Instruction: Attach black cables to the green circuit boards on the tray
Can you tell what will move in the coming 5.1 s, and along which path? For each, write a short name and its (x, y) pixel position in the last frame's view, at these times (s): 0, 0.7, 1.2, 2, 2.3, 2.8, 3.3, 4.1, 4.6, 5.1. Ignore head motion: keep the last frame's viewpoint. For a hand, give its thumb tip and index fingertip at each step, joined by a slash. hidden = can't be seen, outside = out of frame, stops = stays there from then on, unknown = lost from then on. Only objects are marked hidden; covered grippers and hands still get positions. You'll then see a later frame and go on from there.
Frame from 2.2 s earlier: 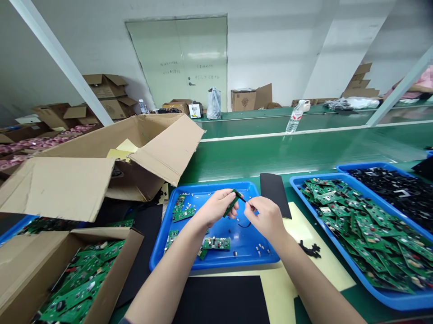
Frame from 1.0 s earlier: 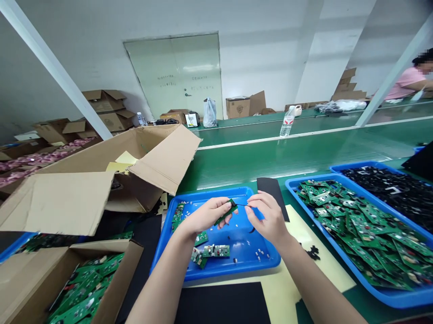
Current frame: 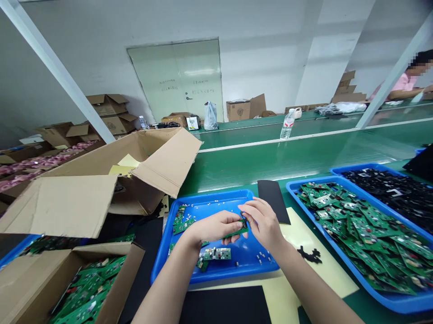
green circuit board: (239, 227) (211, 219) (215, 215) (224, 213) (222, 208) (221, 223) (225, 212) (230, 209) (204, 192) (217, 204)
black ribbon cable: (245, 219) (246, 198) (246, 213) (253, 198) (256, 211) (248, 205) (248, 202) (255, 215) (244, 217) (246, 237)
left hand: (247, 228)/(242, 241) (210, 215)/(230, 215) (217, 227)/(228, 198) (226, 228)/(238, 201) (226, 223)/(234, 198) (225, 241)/(235, 212) (220, 228)/(235, 202) (233, 223)/(239, 202) (206, 201)/(203, 180) (214, 211)/(216, 193)
right hand: (247, 212)/(238, 210) (259, 188)/(251, 182) (241, 220)/(238, 217) (253, 198)/(246, 203) (253, 213)/(246, 218) (252, 207)/(244, 210) (253, 204)/(244, 210) (250, 217)/(244, 226) (307, 266)/(273, 233) (244, 212)/(229, 194)

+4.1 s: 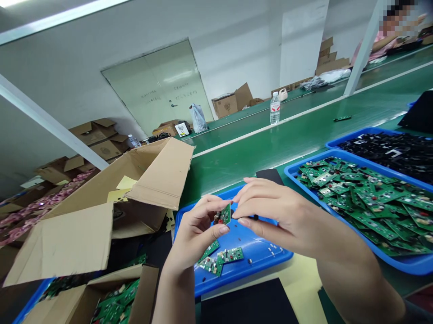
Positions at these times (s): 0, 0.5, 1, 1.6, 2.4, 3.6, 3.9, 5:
green circuit board: (224, 215) (194, 204) (207, 215) (214, 216) (225, 223) (222, 242) (220, 244) (206, 226)
black ribbon cable: (248, 217) (229, 228) (240, 243) (253, 242) (245, 250) hidden hidden (238, 232)
left hand: (230, 229)/(231, 206) (197, 214)/(190, 192) (208, 222)/(200, 206) (220, 232)/(208, 208) (218, 227)/(216, 202) (219, 237)/(231, 236) (218, 236)/(230, 233) (204, 230)/(209, 233)
right hand: (243, 220)/(239, 231) (294, 273)/(261, 238) (231, 221)/(217, 202) (221, 225)/(212, 206) (227, 205)/(224, 208) (242, 204)/(226, 219) (236, 208)/(227, 220) (225, 236)/(207, 206)

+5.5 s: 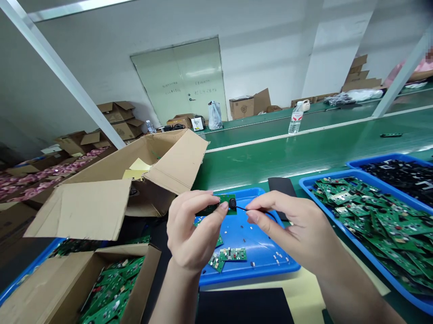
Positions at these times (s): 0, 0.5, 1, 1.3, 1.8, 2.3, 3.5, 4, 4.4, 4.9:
green circuit board: (223, 205) (221, 201) (221, 200) (214, 197) (219, 199) (229, 204) (235, 226) (221, 204) (217, 204) (228, 210)
black ribbon cable: (259, 212) (245, 230) (230, 221) (227, 217) (246, 201) (251, 201) (260, 227) (251, 205) (256, 206) (265, 202)
left hand: (220, 205)/(228, 212) (220, 202)/(227, 210) (219, 202)/(227, 208) (214, 197)/(220, 207) (217, 198)/(223, 207) (227, 203)/(232, 214) (240, 229)/(229, 234) (219, 203)/(223, 211) (214, 200)/(218, 209) (224, 213)/(231, 223)
right hand: (253, 211)/(249, 217) (235, 226)/(229, 235) (229, 226)/(227, 232) (231, 222)/(229, 227) (246, 202)/(246, 209) (250, 195)/(248, 202) (242, 224)/(235, 222) (250, 210)/(232, 200) (251, 206)/(244, 211) (255, 201)/(257, 210)

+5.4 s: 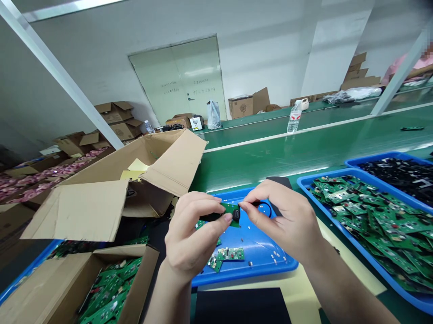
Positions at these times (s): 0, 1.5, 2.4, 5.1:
green circuit board: (226, 214) (240, 210) (240, 219) hidden
black ribbon cable: (259, 202) (259, 205) (269, 192) hidden
left hand: (225, 218)/(230, 227) (235, 215)/(233, 185) (228, 207)/(240, 198) (201, 217)/(198, 213)
right hand: (246, 201)/(245, 211) (248, 207)/(243, 212) (257, 183)/(254, 193) (312, 188)/(322, 169)

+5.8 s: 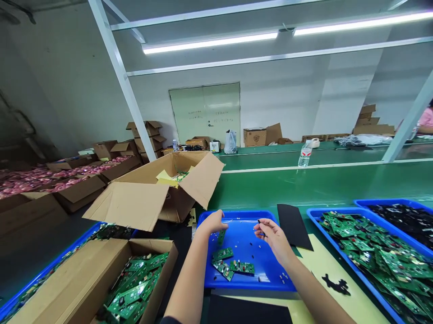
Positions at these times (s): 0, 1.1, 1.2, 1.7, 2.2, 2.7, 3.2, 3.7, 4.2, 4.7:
green circuit board: (221, 236) (261, 257) (260, 257) (251, 249) (252, 247) (252, 246) (250, 245) (254, 245) (255, 250) (256, 255)
black ribbon cable: (260, 222) (270, 234) (269, 235) (267, 244) (264, 244) (262, 246) (261, 247) (264, 243) (270, 245) (268, 243)
left hand: (230, 221)/(227, 219) (275, 257)/(271, 269) (271, 249)/(269, 263) (263, 240)/(261, 246) (262, 240)/(260, 247) (262, 240)/(258, 248) (261, 239)/(256, 246) (262, 238)/(260, 248) (259, 238)/(267, 245) (259, 240)/(267, 241)
right hand: (260, 222)/(259, 223) (266, 246)/(265, 235) (268, 243)/(267, 232) (269, 243)/(263, 241) (269, 246)/(261, 240) (271, 243)/(261, 239) (272, 239)/(265, 228) (267, 246)/(268, 256) (276, 246)/(279, 255) (273, 245)/(273, 253)

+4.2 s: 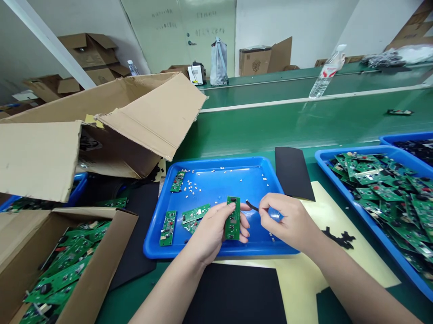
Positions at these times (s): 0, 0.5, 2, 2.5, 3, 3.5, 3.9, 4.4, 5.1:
green circuit board: (232, 218) (234, 223) (244, 229) (245, 228) (242, 228) (236, 223) (238, 223) (238, 223) (241, 220)
black ribbon cable: (256, 208) (253, 206) hidden hidden (247, 217) (245, 210) (247, 210) (247, 210) (252, 206)
left hand: (240, 202)/(250, 208) (239, 205)/(251, 203) (244, 226)/(263, 212) (245, 225)/(263, 210) (243, 221)/(260, 209) (244, 211)/(256, 203) (246, 209)/(257, 203) (245, 209)/(256, 202) (247, 206)/(253, 227)

